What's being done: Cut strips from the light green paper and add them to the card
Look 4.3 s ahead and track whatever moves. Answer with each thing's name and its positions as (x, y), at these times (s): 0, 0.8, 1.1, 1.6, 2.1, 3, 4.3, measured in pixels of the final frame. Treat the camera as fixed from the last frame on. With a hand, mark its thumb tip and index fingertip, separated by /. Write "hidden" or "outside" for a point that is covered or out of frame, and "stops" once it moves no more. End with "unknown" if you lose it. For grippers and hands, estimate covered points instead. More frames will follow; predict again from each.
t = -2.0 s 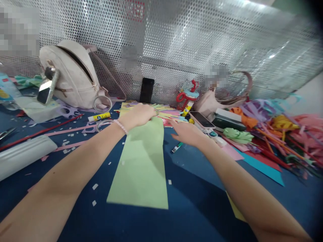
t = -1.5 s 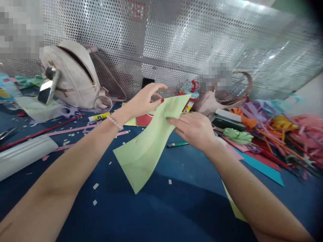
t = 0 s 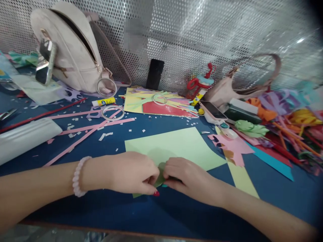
light green paper sheet: (169, 151) (167, 150) (168, 152) (168, 152) (167, 152) (167, 151) (165, 158)
left hand: (153, 190)/(145, 190) (148, 184)/(146, 188) (156, 232)/(165, 208) (156, 235)/(156, 203) (157, 230)/(155, 202) (127, 236)/(139, 207) (121, 228)/(139, 206)
right hand: (165, 180)/(168, 185) (161, 180)/(163, 184) (158, 178)/(165, 182) (159, 178)/(167, 182) (160, 177)/(168, 181) (151, 185)/(164, 184) (192, 171)/(203, 165)

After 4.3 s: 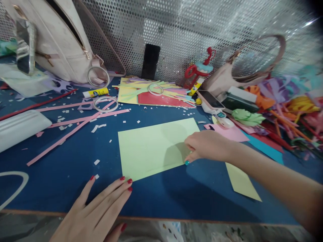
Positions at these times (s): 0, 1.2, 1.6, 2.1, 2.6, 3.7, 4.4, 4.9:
light green paper sheet: (159, 148) (163, 145) (164, 156) (114, 145) (108, 153) (133, 131) (130, 131) (133, 133)
green craft knife: hidden hidden (201, 123) (176, 125) (194, 130) (185, 121) (163, 141) (178, 154)
left hand: (115, 213)/(132, 192) (116, 221)/(131, 198) (137, 221)/(149, 203) (143, 170)/(160, 158) (120, 124)/(111, 114) (125, 120)/(120, 109) (118, 131)/(110, 123) (129, 130)/(130, 117)
right hand: (186, 159)/(197, 153) (209, 129)/(199, 128) (183, 105)/(174, 108) (171, 111)/(166, 112) (190, 125)/(191, 129) (190, 130)/(185, 127) (181, 149)/(162, 141) (195, 164)/(179, 154)

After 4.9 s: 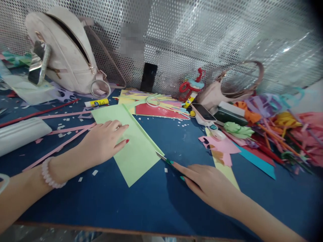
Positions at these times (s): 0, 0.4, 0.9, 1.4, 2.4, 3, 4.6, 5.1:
light green paper sheet: (129, 143) (126, 138) (126, 138) (125, 138) (124, 137) (124, 138) (129, 142) (129, 142)
green craft knife: (172, 165) (174, 165) (173, 163) (175, 163) (167, 150) (162, 143) stops
left hand: (126, 139)/(127, 127) (149, 161)/(154, 142) (154, 164)/(163, 150) unknown
right hand: (187, 175)/(173, 165) (187, 173)/(172, 162) (187, 171)/(172, 161) (191, 170)/(175, 162) (181, 155)/(167, 149) (173, 148)/(161, 142) stops

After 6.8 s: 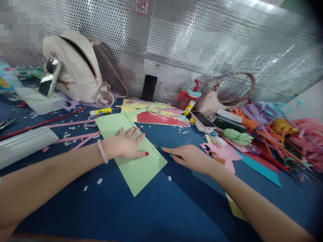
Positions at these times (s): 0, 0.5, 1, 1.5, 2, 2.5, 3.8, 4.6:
light green paper sheet: (131, 150) (131, 149) (131, 149) (131, 149) (131, 151) (144, 184) (144, 183) (145, 182)
green craft knife: (164, 151) (159, 145) (152, 137) (148, 133) (147, 133) (161, 155) (154, 144) (148, 133)
left hand: (148, 153)/(145, 134) (148, 153)/(143, 134) (149, 153)/(143, 133) (148, 153)/(143, 134) (149, 155)/(144, 135) (163, 193)/(155, 157) (142, 165)/(151, 149) (143, 164)/(151, 149)
right hand: (174, 155)/(162, 149) (168, 149)/(157, 144) (160, 140)/(151, 136) (155, 135)/(146, 131) (154, 136)/(145, 131) (172, 160)/(160, 152) (163, 147)/(152, 142) (153, 135)/(146, 131)

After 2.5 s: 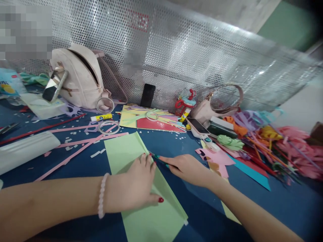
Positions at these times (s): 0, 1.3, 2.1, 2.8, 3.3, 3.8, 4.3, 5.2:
green craft knife: (159, 159) (152, 149) (146, 138) (159, 140) stops
light green paper strip: hidden hidden hidden (162, 162) (150, 134) (140, 118) stops
left hand: (161, 197)/(154, 162) (141, 170)/(150, 154) (142, 168)/(149, 154) (136, 155)/(135, 153) (139, 134)/(137, 141) (132, 119)/(131, 122) (129, 117)/(129, 120) (127, 117)/(126, 119)
right hand: (170, 165)/(158, 157) (161, 152)/(151, 147) (152, 141)/(145, 136) (152, 158)/(152, 154) (165, 132)/(161, 134) (151, 120)/(151, 119) (160, 117)/(159, 116) (152, 119)/(154, 120)

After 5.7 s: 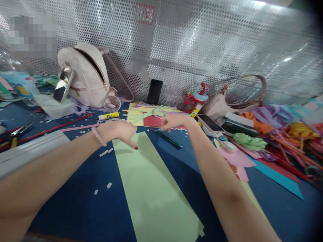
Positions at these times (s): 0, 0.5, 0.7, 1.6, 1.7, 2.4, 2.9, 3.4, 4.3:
light green paper sheet: (150, 183) (151, 183) (151, 178) (151, 142) (161, 140) (164, 142) (165, 143) (164, 143) (156, 142)
green craft knife: (168, 139) (186, 148) (190, 148) hidden hidden hidden hidden hidden hidden
left hand: (136, 146)/(133, 135) (132, 144)/(131, 137) (136, 134)/(134, 132) (151, 124)/(154, 117) (157, 138)/(155, 135) (151, 152)/(150, 156) (150, 151)/(150, 158) (152, 156)/(147, 160) (138, 155)/(134, 160)
right hand: (160, 131)/(163, 131) (181, 143)/(182, 143) (180, 141)/(175, 133) (170, 146)/(169, 148) (172, 148)/(172, 151) (177, 153)/(179, 155) (178, 158)/(178, 159) (181, 155)/(177, 158) (180, 153)/(177, 157)

